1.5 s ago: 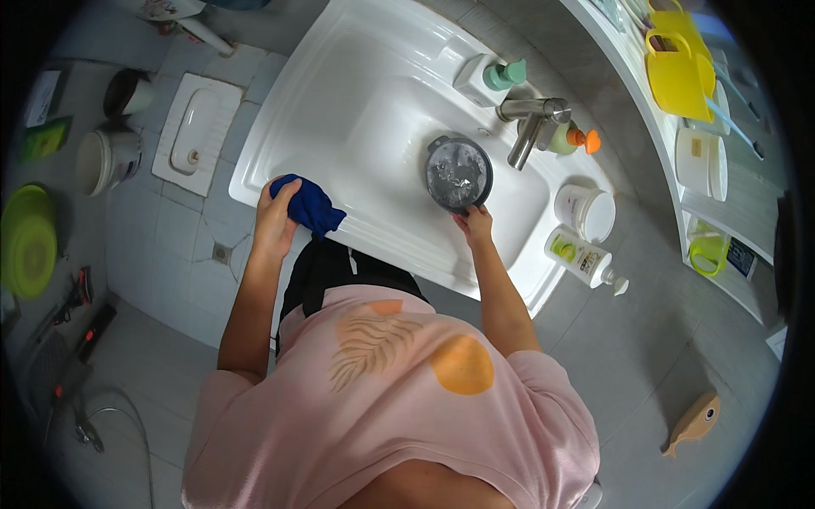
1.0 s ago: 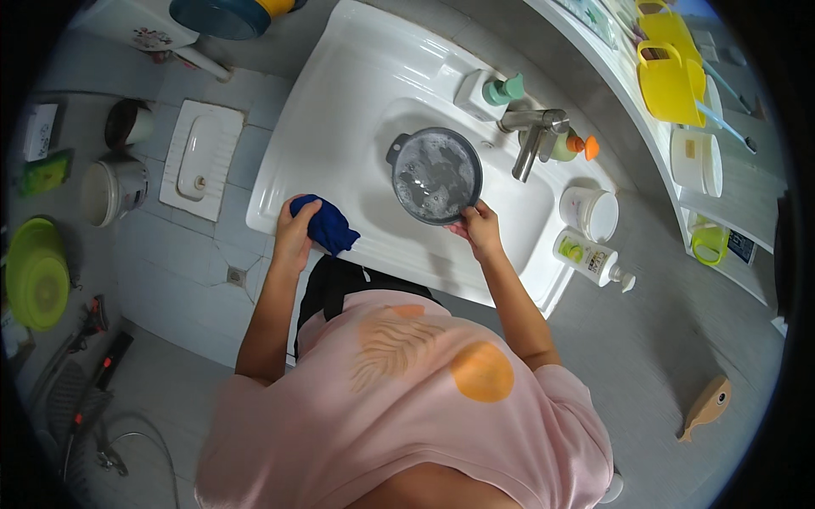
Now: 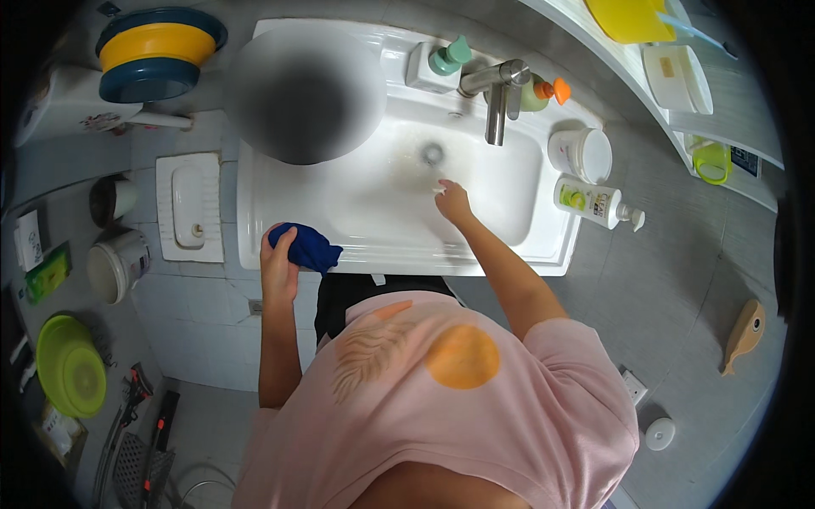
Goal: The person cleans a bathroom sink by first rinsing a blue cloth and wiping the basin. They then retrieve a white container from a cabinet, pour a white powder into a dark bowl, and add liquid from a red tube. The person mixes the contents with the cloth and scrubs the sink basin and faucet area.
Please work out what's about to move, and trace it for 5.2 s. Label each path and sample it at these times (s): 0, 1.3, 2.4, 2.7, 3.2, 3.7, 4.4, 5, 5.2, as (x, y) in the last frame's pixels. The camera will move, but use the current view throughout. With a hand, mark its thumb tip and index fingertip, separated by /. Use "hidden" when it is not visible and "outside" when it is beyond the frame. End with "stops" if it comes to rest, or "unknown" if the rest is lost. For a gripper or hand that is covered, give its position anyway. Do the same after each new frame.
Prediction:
blue cloth: (307, 248) (306, 257) (308, 251) (306, 255) (318, 248) (358, 218) (543, 235) (607, 183) (678, 226)
left hand: (292, 229)/(285, 221) (290, 241)/(283, 233) (290, 235)/(282, 225) (288, 239)/(281, 229) (300, 231)/(293, 220) (339, 197)/(342, 191) (520, 241)/(533, 192) (688, 109)/(651, 88) unknown
right hand: (440, 192)/(439, 181) (395, 149)/(397, 147) (323, 129)/(319, 122) (332, 125)/(326, 118) (336, 109)/(343, 108) (442, 188)/(444, 171) (596, 206)/(579, 191) (665, 238)/(666, 220) (728, 270)/(725, 263)

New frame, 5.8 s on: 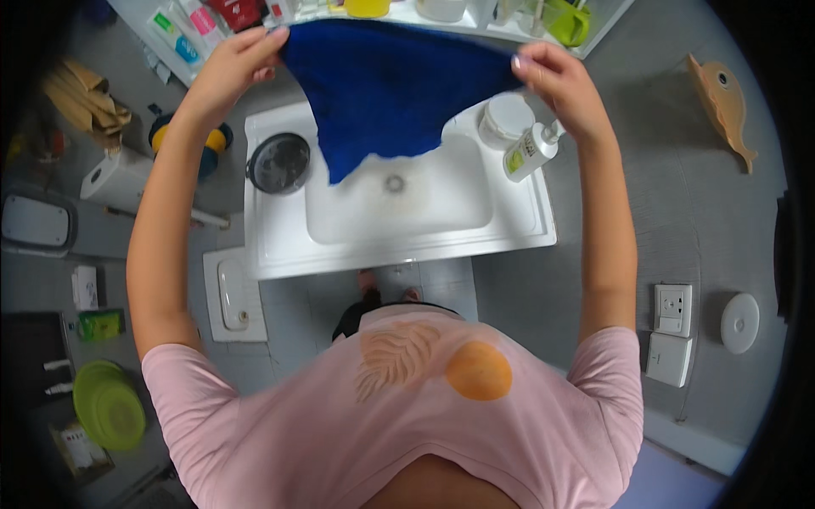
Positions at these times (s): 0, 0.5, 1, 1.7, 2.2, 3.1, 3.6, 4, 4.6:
blue cloth: (382, 92) (397, 271) (391, 246) (384, 196) (391, 181) (406, 223) (392, 232) (363, 231) (384, 231)
left hand: (287, 41)/(282, 62) (362, 326)/(360, 321) (354, 271)/(348, 265) (327, 177)/(326, 170) (321, 170)/(323, 159) (310, 155)/(311, 139) (352, 198)/(364, 184) (360, 198)/(342, 173) (388, 223)/(359, 179)
right hand: (516, 74)/(519, 72) (460, 317)/(457, 314) (449, 250)/(455, 247) (453, 169)/(451, 159) (456, 164)/(456, 155) (432, 201)/(413, 197) (395, 213)/(381, 213) (371, 188)/(358, 189) (376, 175)/(361, 176)

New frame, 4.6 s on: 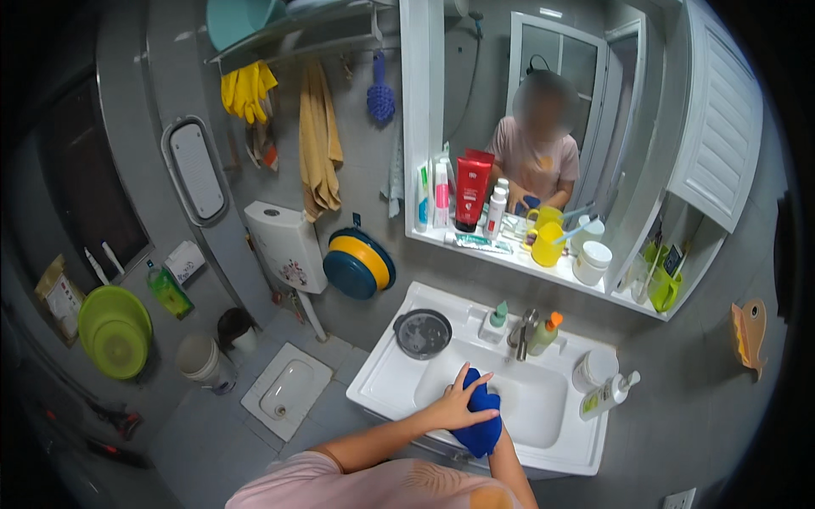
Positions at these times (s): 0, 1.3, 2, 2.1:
blue cloth: (478, 417) outside hidden hidden
left hand: (490, 411)/(485, 373) outside unknown
right hand: (490, 376)/(479, 372) outside unknown

